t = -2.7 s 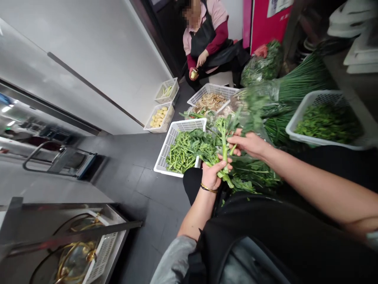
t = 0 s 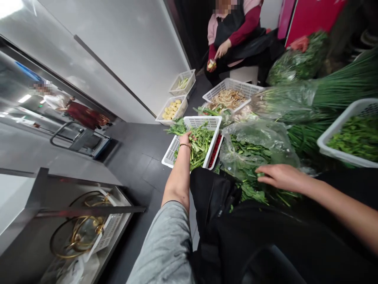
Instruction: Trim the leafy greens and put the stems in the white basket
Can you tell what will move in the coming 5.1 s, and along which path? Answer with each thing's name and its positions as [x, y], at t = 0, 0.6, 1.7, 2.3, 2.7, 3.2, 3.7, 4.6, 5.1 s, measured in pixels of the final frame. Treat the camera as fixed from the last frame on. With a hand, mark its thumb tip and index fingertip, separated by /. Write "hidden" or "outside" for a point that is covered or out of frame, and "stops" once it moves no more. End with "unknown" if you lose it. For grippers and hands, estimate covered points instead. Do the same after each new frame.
bunch of leafy green stalks: [182, 129] [238, 153] [243, 157] [229, 152] [237, 155] [207, 136] [237, 153] stops
left hand: [196, 131]/[194, 132] [244, 163]/[245, 158] [240, 166]/[243, 170] [239, 161]/[234, 158] [247, 168]/[241, 162] [213, 136]/[213, 139] [250, 168]/[245, 165] [248, 172]/[244, 166] [246, 167]/[239, 162]
right hand: [260, 180]/[260, 176] [249, 144]/[256, 150] [255, 149]/[249, 147] [252, 168]/[258, 172] [249, 150]/[253, 152] [253, 171]/[262, 177] [241, 158]/[248, 161] [240, 153]/[246, 163] [243, 160]/[249, 166]

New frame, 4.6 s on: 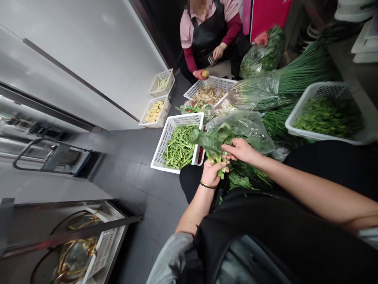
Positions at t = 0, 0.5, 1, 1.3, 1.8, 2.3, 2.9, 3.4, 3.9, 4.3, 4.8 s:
bunch of leafy green stalks: [215, 147] [216, 145] [202, 150] [214, 144] [207, 149] [209, 151] [204, 152] [212, 137] [207, 149] stops
left hand: [228, 163]/[225, 158] [226, 159]/[220, 155] [215, 154]/[209, 154] [228, 157]/[220, 155] [218, 155]/[213, 155] [219, 157]/[215, 158] [213, 150]/[209, 153] [214, 146]/[217, 147] [215, 149]/[213, 154] [226, 156]/[219, 156] [219, 152]/[212, 153]
right hand: [220, 146]/[227, 154] [223, 153]/[229, 157] [229, 173]/[233, 175] [221, 147]/[232, 157] [251, 174]/[252, 166] [227, 161]/[228, 164] [231, 164]/[237, 168] [226, 148]/[228, 151] [226, 172]/[231, 174] [218, 150]/[225, 154] [250, 168]/[257, 166]

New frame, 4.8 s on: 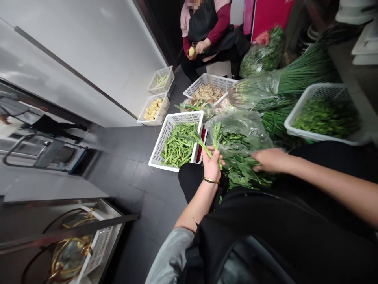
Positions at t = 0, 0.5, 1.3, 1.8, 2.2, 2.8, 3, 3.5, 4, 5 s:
bunch of leafy green stalks: [210, 145] [219, 148] [222, 146] [219, 148] [223, 147] [167, 133] [204, 137] [230, 148] [230, 151] [227, 156]
left hand: [220, 149]/[213, 150] [225, 153]/[220, 154] [227, 152]/[224, 153] [219, 151]/[221, 153] [222, 153]/[225, 156] [180, 136]/[178, 141] [204, 142]/[208, 148] [232, 154]/[235, 158] [233, 155]/[229, 156] [231, 156]/[228, 156]
right hand: [249, 166]/[257, 164] [236, 166]/[233, 161] [228, 149]/[232, 153] [226, 151]/[232, 154] [228, 146]/[236, 152] [270, 130]/[281, 117] [235, 146]/[233, 143] [231, 146]/[237, 152] [226, 144]/[238, 153] [231, 151]/[232, 152]

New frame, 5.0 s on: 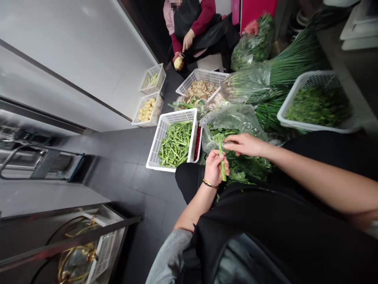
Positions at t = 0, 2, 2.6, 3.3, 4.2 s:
bunch of leafy green stalks: hidden [236, 130] [252, 146] [226, 144] [213, 157]
left hand: [225, 155]/[222, 155] [228, 154]/[230, 148] [234, 159]/[236, 144] [233, 158]/[225, 149] [217, 158]/[213, 155]
right hand: [226, 149]/[227, 150] [240, 133]/[241, 132] [233, 150]/[232, 160] [229, 132]/[231, 133] [221, 153]/[228, 156]

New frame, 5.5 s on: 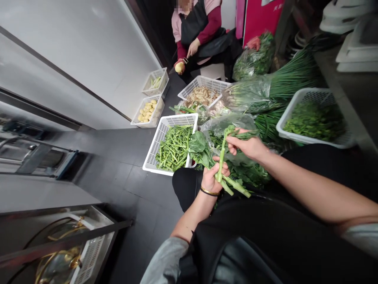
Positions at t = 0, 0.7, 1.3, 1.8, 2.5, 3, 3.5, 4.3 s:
bunch of leafy green stalks: [220, 159] [188, 140] [219, 153] [208, 158] [210, 159] [216, 165] [215, 163] [214, 160]
left hand: [221, 163]/[219, 160] [197, 141]/[196, 140] [222, 160]/[222, 157] [210, 155]/[208, 158] [211, 156]/[210, 160] [219, 162]/[219, 166] unknown
right hand: [227, 139]/[230, 142] [238, 162]/[235, 155] [215, 155]/[221, 156] [224, 177]/[229, 180] [238, 174]/[241, 176] [215, 155]/[222, 159] [256, 180]/[256, 178] [226, 167]/[231, 171]

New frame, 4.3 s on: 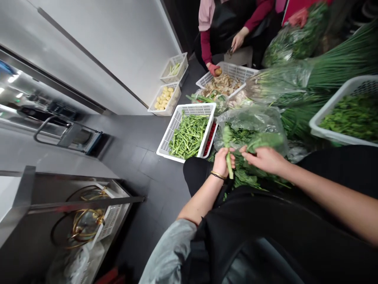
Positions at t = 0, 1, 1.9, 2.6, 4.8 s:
bunch of leafy green stalks: [228, 150] [230, 151] [239, 155] [239, 159] hidden
left hand: [231, 147]/[234, 150] [233, 150]/[232, 148] [238, 150]/[236, 154] [240, 153]/[238, 155] unknown
right hand: [240, 157]/[245, 163] [238, 163]/[245, 166] [245, 147]/[248, 151] [239, 145]/[247, 150] unknown

